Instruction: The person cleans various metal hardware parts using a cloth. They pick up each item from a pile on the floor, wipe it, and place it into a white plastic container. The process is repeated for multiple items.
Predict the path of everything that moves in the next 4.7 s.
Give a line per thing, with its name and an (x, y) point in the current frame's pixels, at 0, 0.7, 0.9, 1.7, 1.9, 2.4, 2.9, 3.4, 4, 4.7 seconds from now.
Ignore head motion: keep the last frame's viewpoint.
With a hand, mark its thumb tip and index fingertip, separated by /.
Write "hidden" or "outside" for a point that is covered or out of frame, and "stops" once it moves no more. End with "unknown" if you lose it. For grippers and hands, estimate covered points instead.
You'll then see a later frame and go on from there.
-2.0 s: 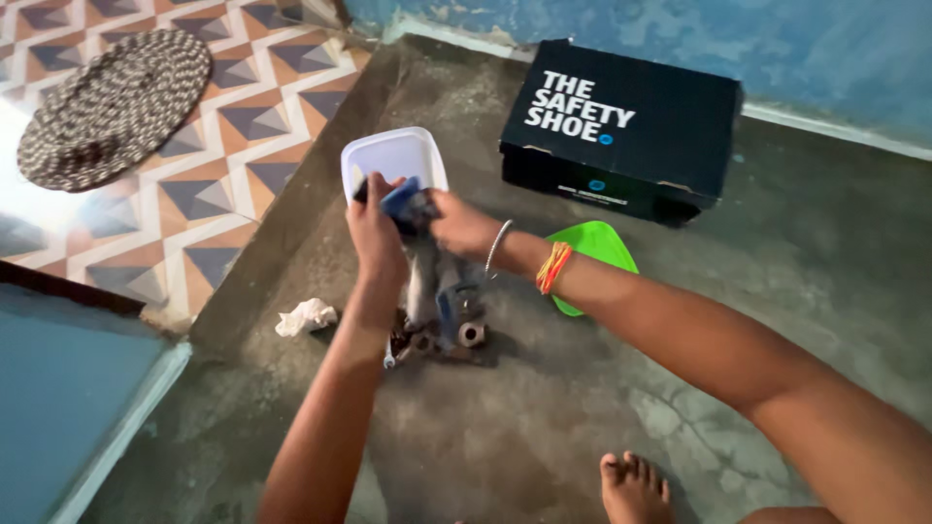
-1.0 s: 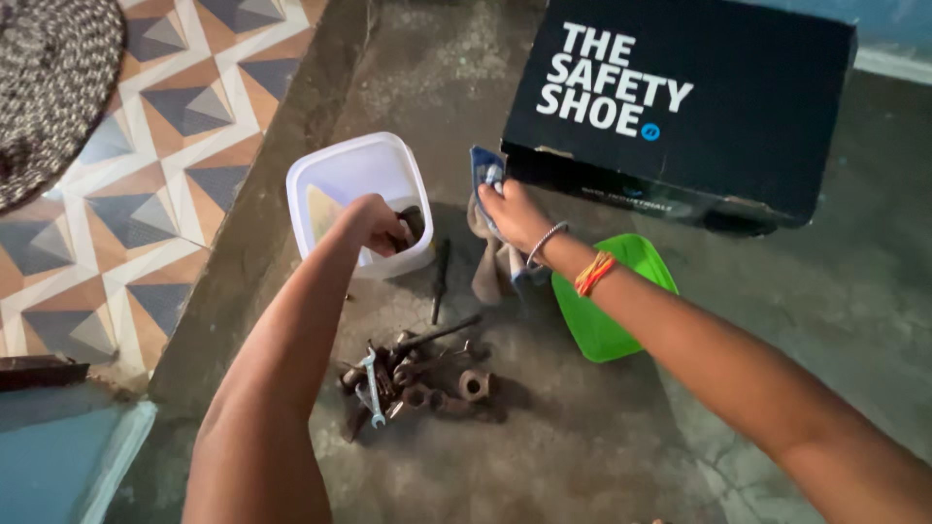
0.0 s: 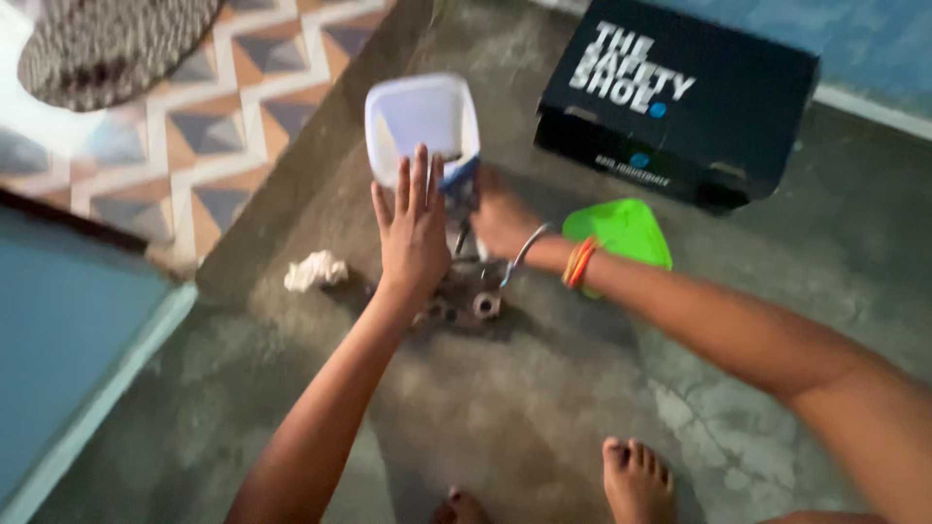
blue and grey checked cloth: (465, 201) (514, 211) (517, 214) (483, 229) (484, 229) (468, 240) (492, 234) (474, 221) (453, 260) (456, 279)
long dark bolt: (463, 264) (463, 264) (463, 264) (463, 264) (463, 264) (463, 264) (459, 266) (434, 258) (411, 221) hidden
left hand: (430, 225)/(433, 160) (457, 275)/(456, 245) (456, 254)/(457, 245) (368, 289)/(377, 272) (371, 294)/(379, 275) (425, 281)/(430, 268) (423, 280)/(424, 270) (394, 262)/(399, 256) (413, 215)/(397, 216) (395, 223)/(424, 218)
right hand: (472, 209)/(471, 163) (509, 220)/(523, 184) (512, 219)/(523, 189) (480, 236)/(492, 205) (480, 239)/(492, 205) (467, 246)/(478, 213) (489, 238)/(501, 217) (476, 231)/(480, 206) (424, 235)/(426, 240) (417, 233)/(403, 226)

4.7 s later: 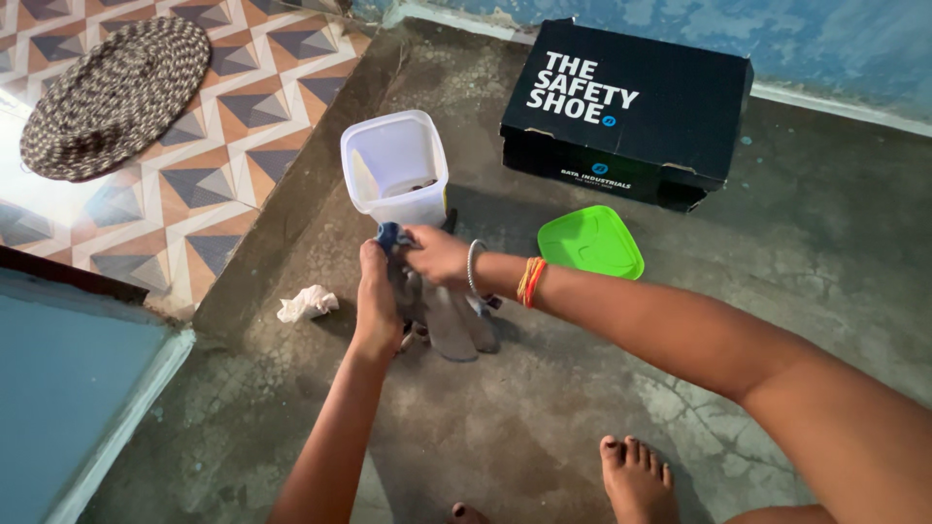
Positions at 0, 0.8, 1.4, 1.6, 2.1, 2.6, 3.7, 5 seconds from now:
blue and grey checked cloth: (434, 295) (402, 292) (406, 306) (405, 291) (436, 214) (436, 149) (460, 165) hidden
long dark bolt: hidden hidden (364, 255) (344, 262) (333, 164) (357, 121) (369, 157) hidden
left hand: (369, 247)/(397, 240) (371, 236)/(370, 221) (326, 222)/(368, 222) (301, 228)/(342, 238) (356, 156)/(360, 148) (381, 137)/(377, 146) (371, 171)/(364, 178) (369, 172)/(371, 174)
right hand: (393, 255)/(379, 250) (395, 272)/(377, 262) (395, 273)/(389, 261) (419, 281)/(401, 264) (437, 190)/(454, 213) (457, 154)/(465, 179) (451, 182)/(462, 203) (401, 192)/(407, 198)

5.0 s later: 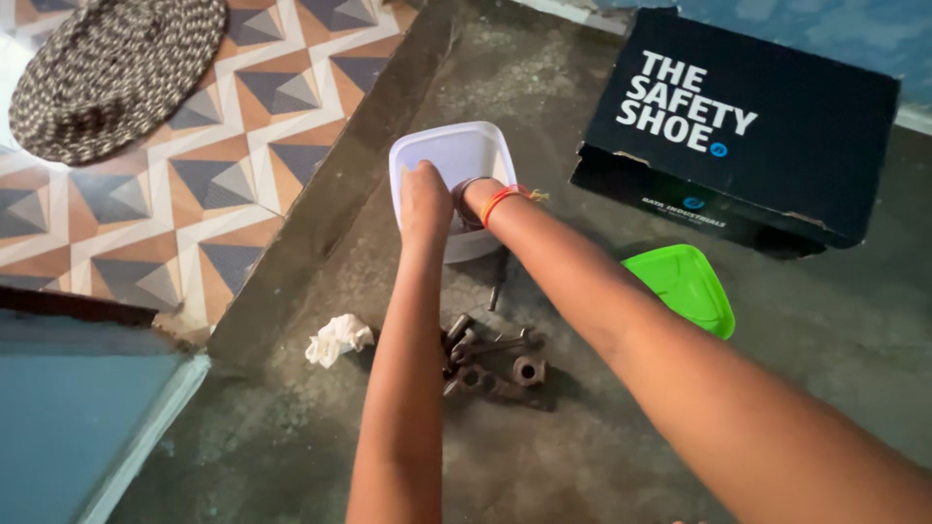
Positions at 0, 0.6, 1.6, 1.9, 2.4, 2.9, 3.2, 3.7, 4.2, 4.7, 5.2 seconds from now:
white plastic container: (453, 189) (453, 189) (453, 189) (453, 189) (466, 194) (475, 226) stops
long dark bolt: hidden hidden hidden (426, 174) (444, 188) (435, 218) (439, 222) (447, 228) (441, 233) (453, 235) (444, 239)
left hand: (430, 183)/(431, 184) (423, 171)/(441, 188) (433, 180)/(430, 180) (443, 186)/(436, 177) (421, 190)/(394, 145) (422, 229)/(406, 185) (419, 229)/(402, 184) (438, 229)/(407, 186) (422, 223)/(405, 187) (428, 216)/(413, 200) (437, 247)/(414, 213)
right hand: (461, 202)/(466, 207) (460, 208)/(466, 210) (442, 210)/(448, 209) (441, 208)/(446, 205) (438, 194)/(451, 203) (444, 238)/(454, 226) (436, 223)/(454, 223) (444, 230)/(457, 221) (429, 225)/(452, 233) (443, 218)/(462, 233) (437, 234)/(452, 226)

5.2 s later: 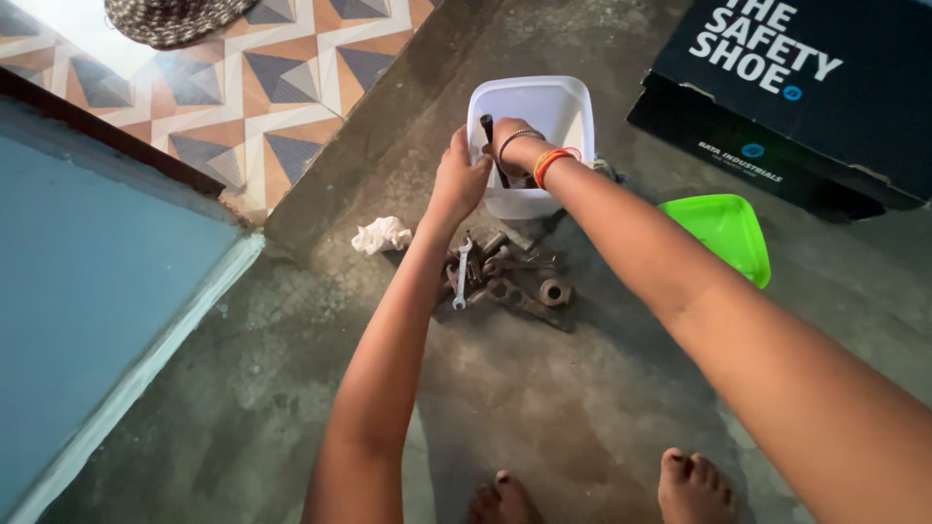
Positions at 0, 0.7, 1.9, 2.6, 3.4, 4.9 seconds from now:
left hand: (487, 158)/(469, 122) (490, 156)/(472, 127) (475, 160)/(473, 138) stops
right hand: (486, 152)/(502, 148) (543, 155)/(541, 150) (538, 179)/(533, 173) (539, 177)/(536, 175) (545, 167)/(541, 164) (536, 172)/(536, 171)

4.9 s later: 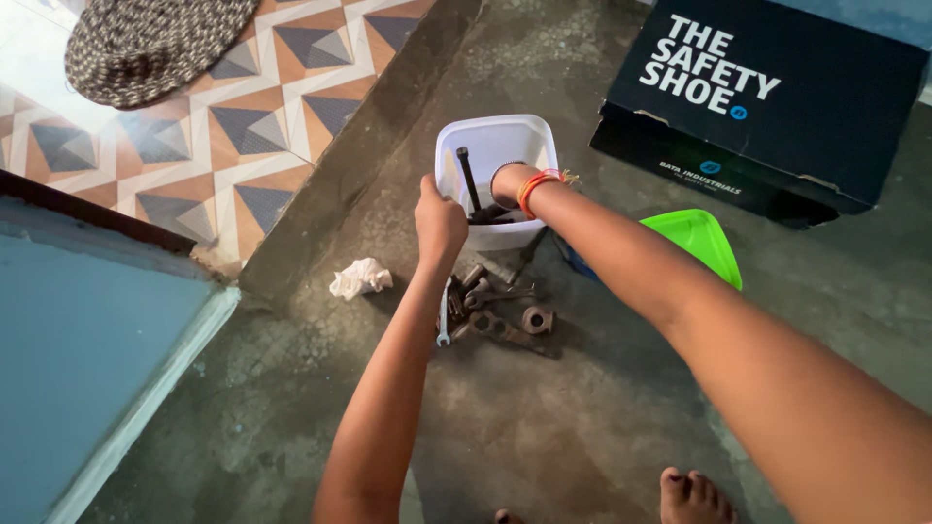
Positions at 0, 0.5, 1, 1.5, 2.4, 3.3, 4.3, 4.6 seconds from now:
blue and grey checked cloth: (574, 256) (574, 256) (574, 256) (587, 244) (631, 193) (594, 281) stops
left hand: (441, 199)/(438, 177) (445, 200)/(440, 177) (452, 192)/(428, 170) (479, 289)/(483, 266) (468, 308)/(482, 298) (467, 240)/(467, 226) (470, 235)/(465, 226) (471, 242)/(464, 209)
right hand: (508, 200)/(508, 199) (499, 206)/(500, 206) (496, 190)/(496, 181) (583, 213)/(586, 185) (652, 182)/(629, 161) (515, 216)/(499, 206) (512, 209)/(506, 201) (500, 201)/(491, 192)

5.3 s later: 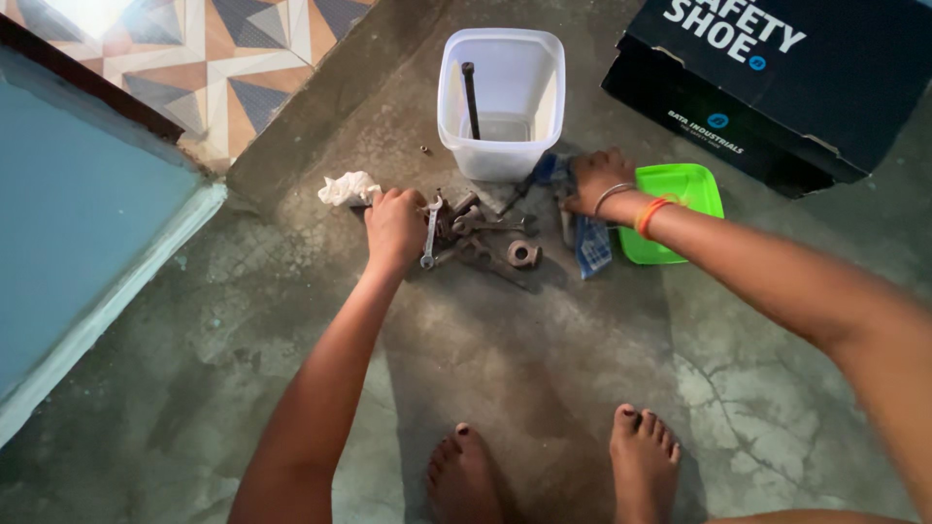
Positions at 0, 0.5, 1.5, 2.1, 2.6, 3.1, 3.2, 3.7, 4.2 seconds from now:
blue and grey checked cloth: (580, 211) (599, 196) (593, 213) (618, 215) (523, 203) (540, 226) (542, 210) (519, 198) (568, 174)
left hand: (417, 211)/(422, 206) (436, 208)/(444, 203) (478, 224)/(476, 222) (447, 224)/(453, 213) (488, 167)/(480, 151) (480, 133)/(479, 104) (462, 131)/(462, 101) (467, 128)/(490, 107) (473, 102)/(480, 67)
right hand: (570, 204)/(582, 168) (616, 155)/(611, 146) (593, 145)/(581, 164) (620, 146)/(611, 164) (498, 183)/(505, 181) (526, 126)/(498, 167) (537, 113)/(506, 166) (521, 163)/(497, 136) (584, 91)/(551, 139)

